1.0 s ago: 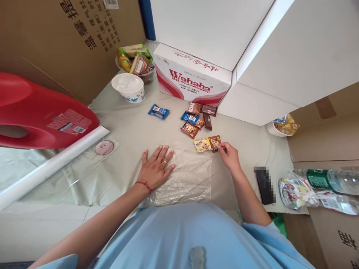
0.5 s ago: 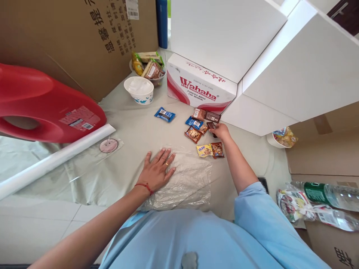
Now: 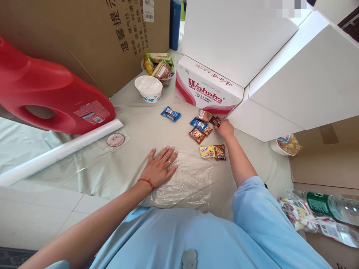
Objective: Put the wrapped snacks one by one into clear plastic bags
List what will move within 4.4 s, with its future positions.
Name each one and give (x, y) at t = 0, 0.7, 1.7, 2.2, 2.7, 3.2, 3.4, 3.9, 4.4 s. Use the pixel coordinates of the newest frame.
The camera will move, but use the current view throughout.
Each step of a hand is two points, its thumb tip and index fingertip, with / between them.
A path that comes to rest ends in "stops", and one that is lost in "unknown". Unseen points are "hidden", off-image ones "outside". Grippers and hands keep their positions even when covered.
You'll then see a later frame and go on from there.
clear plastic film sheet: (185, 179) (185, 179) (185, 179) (187, 180) (188, 163) (185, 162) (185, 162) (182, 168) (184, 170)
dark brown snack bars: (215, 121) (223, 130) (190, 168) (191, 170) (191, 170) (195, 170) (194, 170) (188, 168) (187, 170)
left hand: (176, 166)/(179, 154) (177, 165)/(178, 153) (167, 168)/(171, 157) (156, 198)/(163, 193) (168, 151)/(167, 148) (187, 178)/(196, 172) (187, 176)/(195, 170) (165, 164)/(171, 165) (172, 168)/(170, 168)
right hand: (215, 127)/(220, 122) (221, 136)/(225, 132) (195, 177)/(195, 162) (205, 209)/(202, 202) (218, 169)/(215, 167) (197, 154)/(198, 144) (195, 156)/(193, 154) (190, 180)/(184, 177) (196, 184)/(186, 177)

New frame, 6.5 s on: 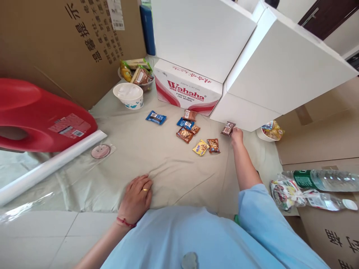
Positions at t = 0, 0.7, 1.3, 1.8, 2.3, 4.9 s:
white paper bowl with blue pattern: (129, 96) (128, 96) (174, 152) (178, 163) (181, 166) hidden
wad of crumpled plastic bags: (128, 91) (127, 92) (174, 151) (175, 164) (176, 168) (208, 120)
left hand: (149, 187)/(154, 183) (135, 108)/(132, 102) (164, 164)/(168, 165) (165, 178)/(174, 174) (167, 179)/(177, 169) (142, 188)/(147, 173)
right hand: (233, 126)/(229, 128) (217, 166)/(213, 163) (200, 171)/(197, 161) (177, 167)/(171, 164) (178, 171)/(177, 164) (260, 144)/(257, 144)

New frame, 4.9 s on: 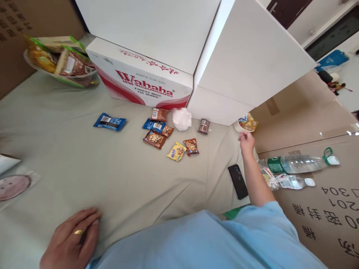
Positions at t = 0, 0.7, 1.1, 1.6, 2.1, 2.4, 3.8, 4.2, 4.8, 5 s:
clear plastic bowl: (65, 69) (65, 66) (71, 94) (146, 121) (152, 133) (183, 189) (227, 137) stops
bunch of assorted wrapped snacks: (62, 58) (63, 58) (70, 89) (147, 120) (151, 123) stops
left hand: (97, 225)/(101, 204) (87, 84)/(72, 79) (85, 113)/(80, 115) (122, 116)/(116, 123) (139, 135)/(136, 141) (163, 177)/(159, 182) unknown
right hand: (239, 139)/(236, 139) (198, 197)/(195, 189) (198, 196)/(194, 190) (198, 196)/(194, 190) (199, 196)/(195, 191) (205, 205)/(202, 178) (238, 120)/(239, 117) (247, 122)/(246, 122) unknown

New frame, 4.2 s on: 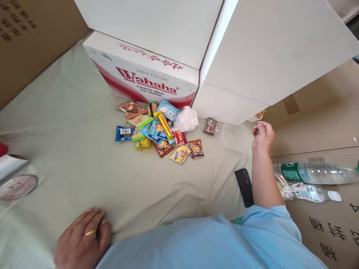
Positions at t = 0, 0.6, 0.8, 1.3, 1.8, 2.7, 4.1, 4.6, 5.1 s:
clear plastic film sheet: (210, 126) (206, 128) (205, 129) (225, 129) (228, 141) (229, 146) stops
dark brown snack bars: (210, 126) (206, 128) (205, 129) (225, 129) (228, 141) (229, 146) stops
clear plastic bag: hidden hidden hidden hidden hidden (178, 190) (153, 207) (142, 203) (143, 198)
left hand: (107, 223)/(110, 207) (103, 224)/(108, 217) (104, 224)/(109, 217) (104, 224)/(109, 217) (100, 215)/(107, 210) (174, 202)/(171, 194) (124, 193)/(126, 196) (120, 195)/(132, 180) (119, 191)/(131, 176)

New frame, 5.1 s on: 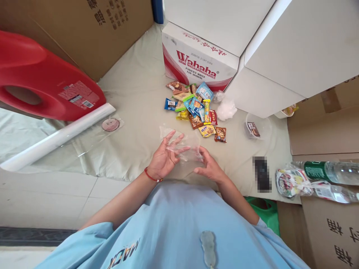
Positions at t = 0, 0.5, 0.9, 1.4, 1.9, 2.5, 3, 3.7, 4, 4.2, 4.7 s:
clear plastic bag: (182, 147) (194, 157) (191, 150) (189, 147) (196, 150) (199, 158) (187, 159) stops
left hand: (170, 136)/(176, 131) (162, 138)/(173, 137) (165, 131)/(182, 131) (176, 135)/(187, 128) (184, 146)/(175, 143) (185, 144)/(181, 147) (160, 145)/(159, 153) (176, 151)/(178, 138) stops
right hand: (195, 165)/(196, 150) (229, 149)/(231, 146) (195, 158)/(193, 153) (190, 159)/(202, 140) (210, 147)/(210, 149) (218, 151)/(218, 154) (214, 140)/(214, 139) (209, 167)/(207, 157) (206, 135)/(203, 134) (191, 122)/(196, 118) (214, 120)/(211, 123)

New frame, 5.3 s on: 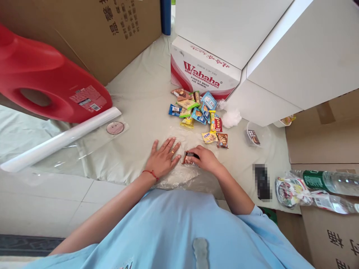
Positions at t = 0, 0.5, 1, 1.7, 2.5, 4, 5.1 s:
clear plastic bag: (186, 163) (186, 163) (186, 163) (186, 163) (186, 163) (186, 163) (176, 148)
orange and black snack packet: (191, 158) (193, 159) (193, 159) (190, 159) (198, 153) (188, 164) (185, 160)
long yellow snack bar: (213, 121) (214, 118) (184, 148) (184, 149) (194, 145) (188, 155) (182, 151)
right hand: (191, 154)/(189, 151) (216, 124)/(217, 119) (192, 150)/(187, 145) (188, 166)/(186, 150) (195, 161)/(194, 144) (206, 185)/(202, 185) (186, 155)/(183, 152)

